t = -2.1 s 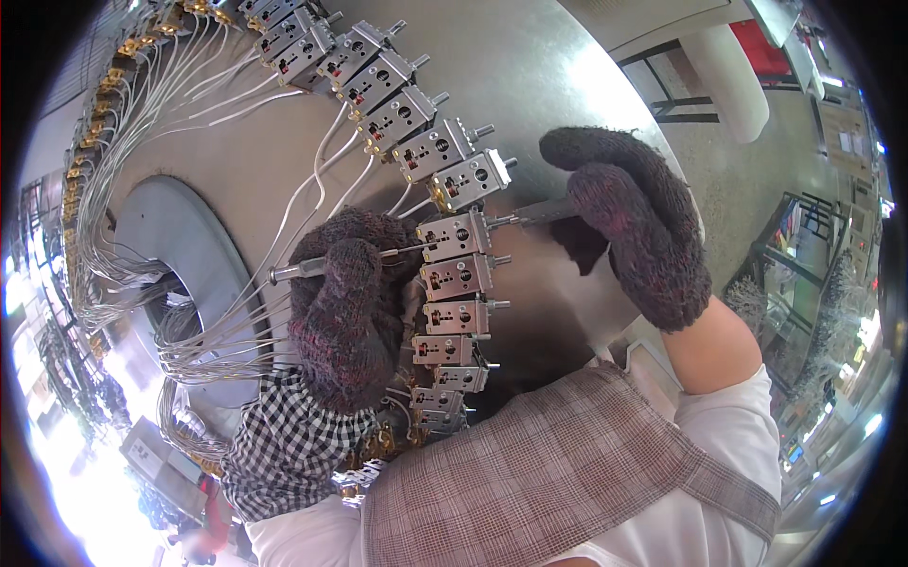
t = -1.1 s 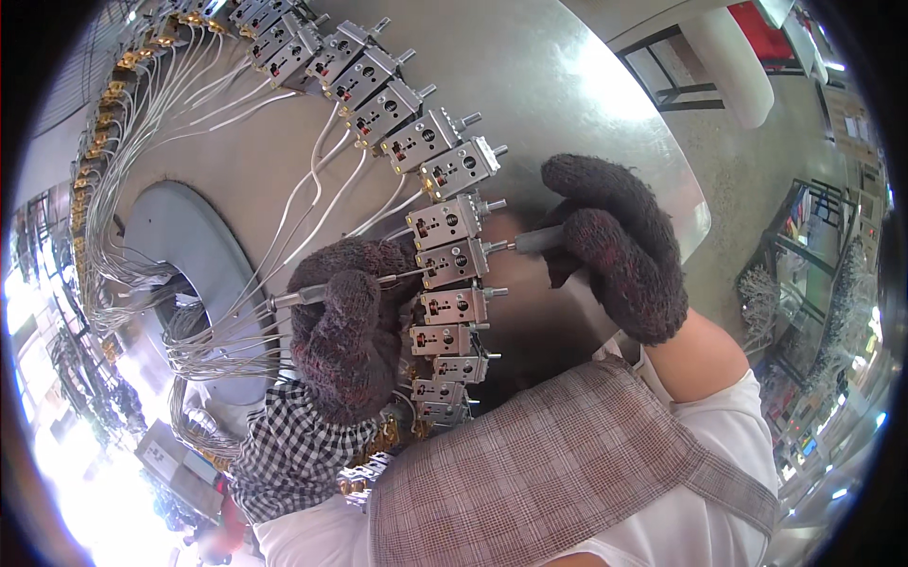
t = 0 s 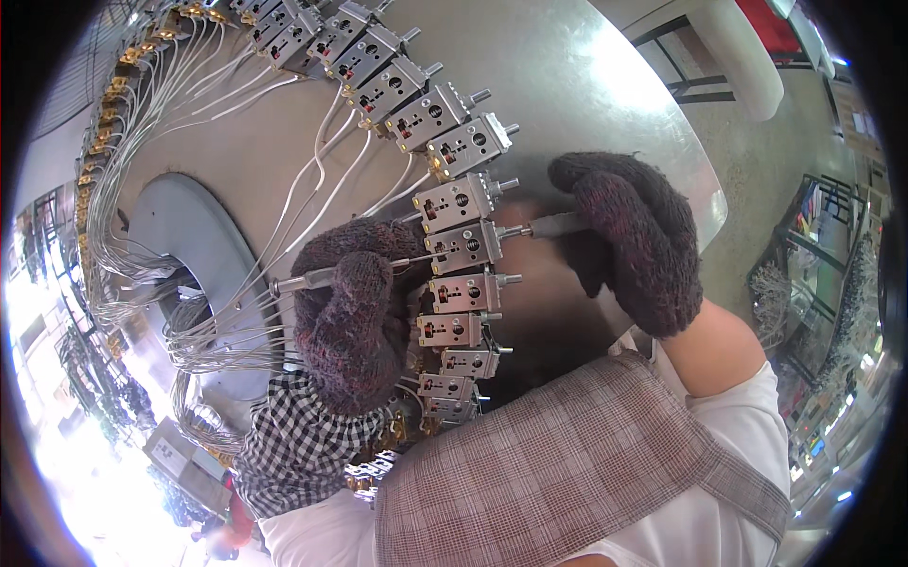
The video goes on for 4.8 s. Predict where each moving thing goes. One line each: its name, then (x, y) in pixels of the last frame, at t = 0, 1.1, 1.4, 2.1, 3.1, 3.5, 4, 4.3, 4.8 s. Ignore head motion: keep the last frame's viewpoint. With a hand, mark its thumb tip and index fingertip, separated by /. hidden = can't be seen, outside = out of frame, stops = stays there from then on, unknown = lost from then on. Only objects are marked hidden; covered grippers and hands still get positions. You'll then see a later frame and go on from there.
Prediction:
slim silver screwdriver: (348, 272) (349, 271) (348, 270) (347, 271) (350, 306) (350, 302) (353, 301) stops
gray-handled screwdriver: (559, 224) (562, 224) (560, 222) (558, 223) (562, 277) stops
left hand: (353, 263)/(413, 233) (356, 245)/(397, 228) (341, 246)/(410, 234) (333, 253)/(402, 219) (345, 300)/(390, 277) (342, 294)/(392, 277) (337, 295)/(386, 271) (353, 299)/(397, 271) (382, 298)/(404, 273)
right hand: (598, 202)/(574, 166) (607, 202)/(575, 156) (600, 194)/(568, 158) (589, 188)/(561, 166) (604, 274)/(593, 211) (598, 272)/(589, 209) (602, 270)/(582, 224) (608, 269)/(584, 221) (606, 258)/(576, 224)

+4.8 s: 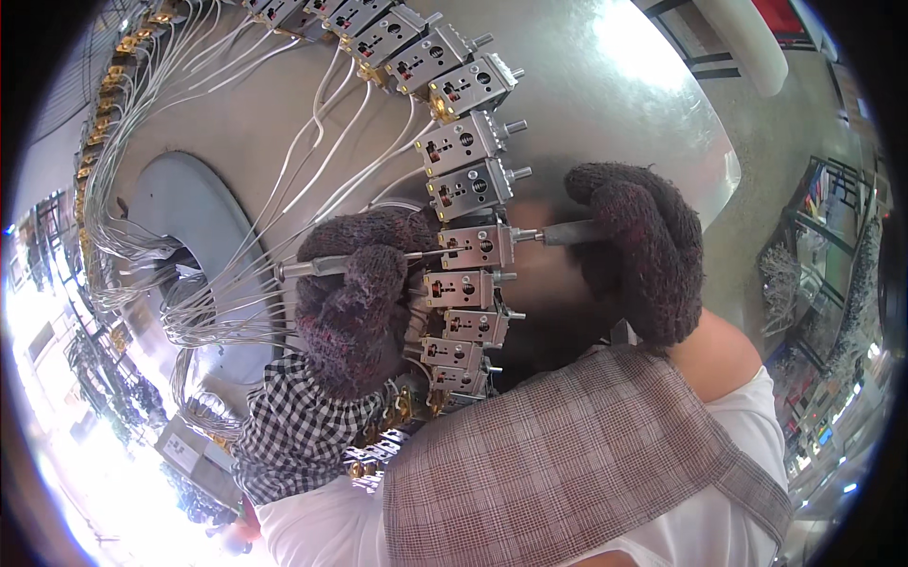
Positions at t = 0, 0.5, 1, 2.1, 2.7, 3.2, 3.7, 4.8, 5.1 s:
slim silver screwdriver: (355, 262) (354, 263) (352, 265) (338, 296) stops
gray-handled screwdriver: (570, 232) (571, 235) (569, 233) (553, 268) (548, 274) (547, 272) stops
left hand: (380, 254)/(404, 233) (347, 260)/(393, 233) (357, 255)/(397, 231) (341, 294)/(356, 259) (342, 286)/(367, 251) (342, 286)/(369, 256) stops
right hand: (617, 208)/(584, 178) (618, 227)/(594, 170) (582, 245)/(585, 192) (600, 263)/(586, 208) (594, 277)/(583, 217) (587, 272)/(575, 219) (573, 275)/(573, 228) (569, 272)/(566, 230) (568, 273)/(564, 219)

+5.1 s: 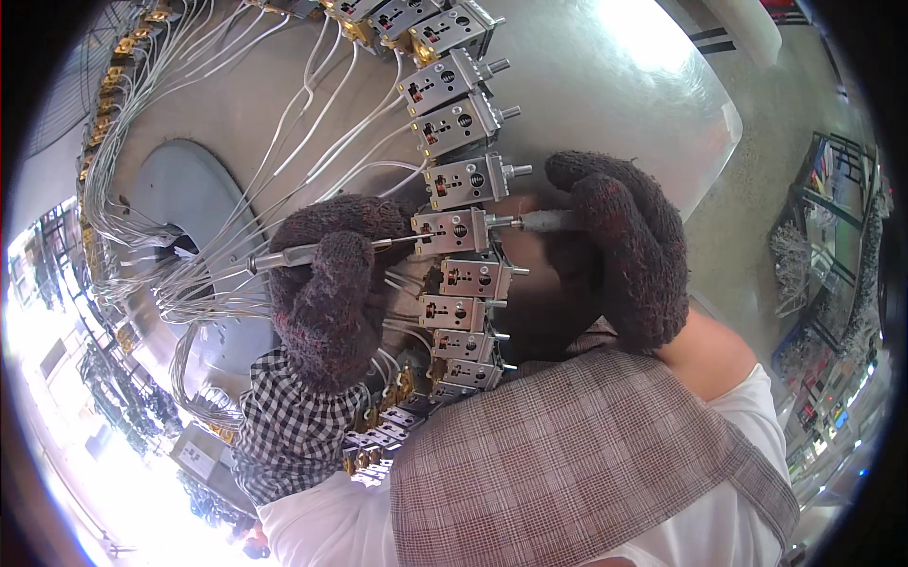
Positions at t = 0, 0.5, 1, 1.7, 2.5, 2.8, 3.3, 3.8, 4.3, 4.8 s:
slim silver screwdriver: (329, 252) (328, 253) (327, 252) (328, 255) (322, 252) (325, 247) (345, 291) (352, 286) (350, 277) (354, 272)
gray-handled screwdriver: (548, 221) (547, 223) (547, 222) (544, 222) (541, 212) (546, 212) (580, 266) (560, 271) stops
left hand: (335, 248)/(360, 217) (340, 249)/(358, 218) (327, 249)/(353, 212) (334, 256)/(356, 222) (322, 249)/(348, 214) (333, 238)/(361, 206) (334, 284)/(363, 247) (352, 290)/(374, 244) (350, 280)/(370, 236) (358, 276)/(372, 230)
right hand: (573, 226)/(565, 170) (581, 221)/(571, 167) (593, 190)/(560, 169) (588, 195)/(555, 173) (582, 185)/(551, 161) (592, 198)/(567, 151) (625, 267)/(609, 216) (602, 275)/(595, 219) (601, 263)/(584, 217) (591, 263)/(574, 222)

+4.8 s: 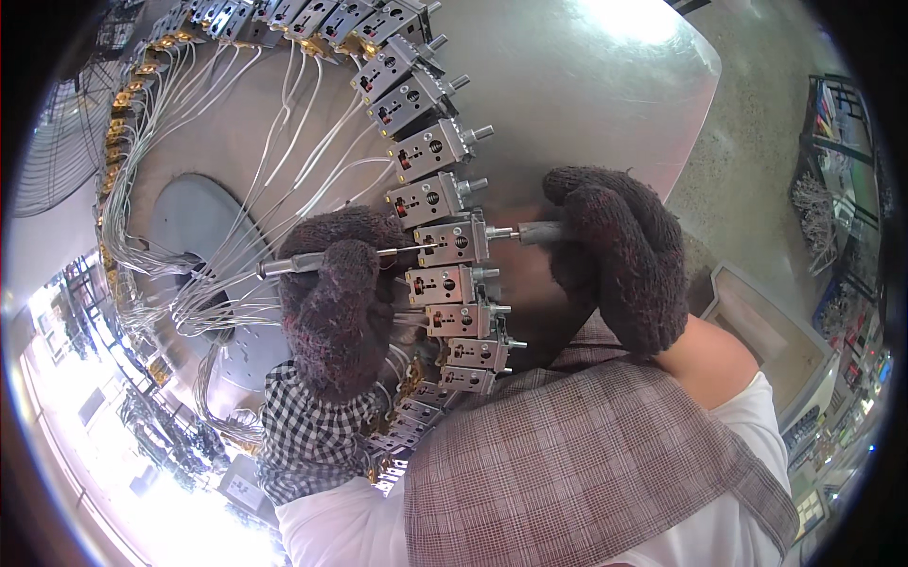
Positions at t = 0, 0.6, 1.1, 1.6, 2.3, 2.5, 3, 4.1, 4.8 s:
slim silver screwdriver: (338, 259) (336, 261) (333, 261) (336, 259) (335, 256) (327, 268) (325, 304) (331, 297) (333, 298)
gray-handled screwdriver: (546, 232) (546, 233) (545, 233) (544, 233) (547, 228) (554, 231) (543, 269) (532, 275) (532, 274)
left hand: (339, 260)/(354, 220) (340, 265)/(356, 224) (307, 256)/(336, 228) (343, 259)/(357, 219) (340, 249)/(358, 216) (318, 263)/(344, 225) (309, 307)/(327, 269) (326, 297)/(343, 257) (331, 297)/(349, 262)
right hand: (581, 220)/(559, 184) (601, 206)/(563, 171) (607, 205)/(570, 174) (572, 249)/(568, 189) (594, 207)/(565, 173) (605, 216)/(576, 175) (587, 263)/(567, 210) (573, 272)/(561, 216) (574, 252)/(546, 226)

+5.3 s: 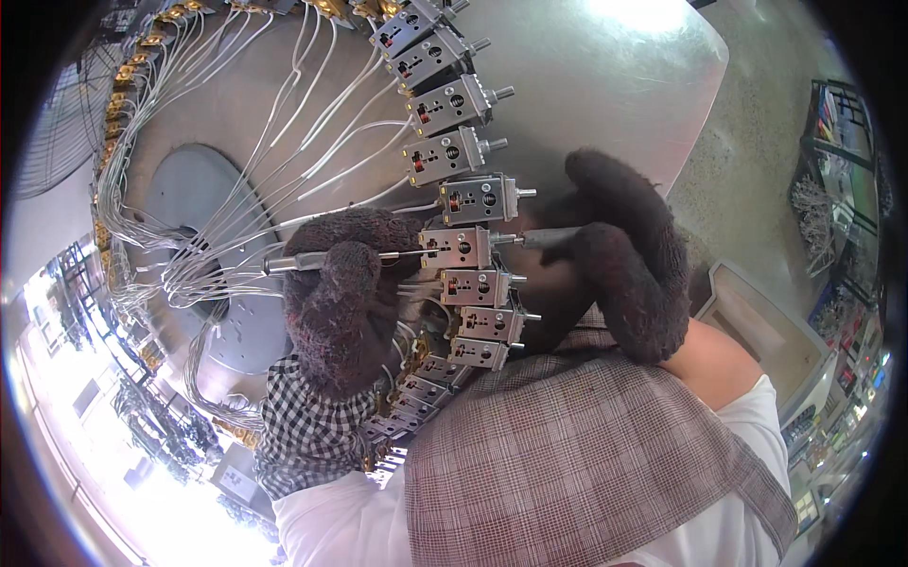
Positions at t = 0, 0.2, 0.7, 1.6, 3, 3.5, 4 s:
slim silver screwdriver: (342, 259) (344, 260) (340, 257) (341, 261) (340, 257) (334, 249) (323, 194)
gray-handled screwdriver: (550, 238) (553, 243) (548, 240) (549, 242) (544, 245) (565, 238) (484, 153)
left hand: (343, 259)/(359, 226) (348, 262)/(361, 226) (337, 262)/(354, 222) (353, 260)/(360, 226) (327, 257)/(351, 216) (333, 247)/(361, 212) (326, 188)/(355, 160)
right hand: (594, 233)/(575, 179) (582, 236)/(570, 187) (603, 224)/(571, 187) (595, 222)/(565, 194) (576, 246)/(565, 201) (606, 240)/(588, 190) (531, 129)/(499, 104)

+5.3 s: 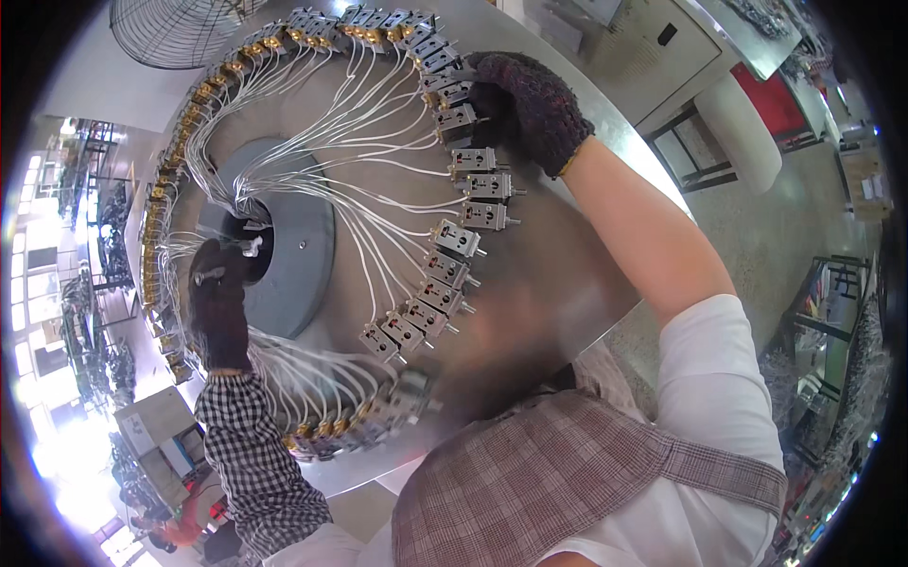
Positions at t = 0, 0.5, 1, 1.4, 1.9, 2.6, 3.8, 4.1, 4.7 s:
slim silver screwdriver: hidden hidden (367, 126) (396, 133) stops
gray-handled screwdriver: hidden hidden (536, 91) (541, 125) (528, 125) (526, 124) (518, 120) stops
ring-shaped bunch of metal thermostats with tubes: (298, 234) (298, 212) (316, 185) stops
left hand: (237, 263)/(226, 247) (229, 278)/(235, 256) (374, 118)/(386, 107) (397, 122)/(414, 116) stops
right hand: (492, 65)/(478, 64) (497, 53)/(479, 57) (564, 75)/(543, 75) (561, 106)/(546, 105) (548, 106)/(532, 104) (547, 100)/(529, 104) (538, 92)/(520, 99) stops

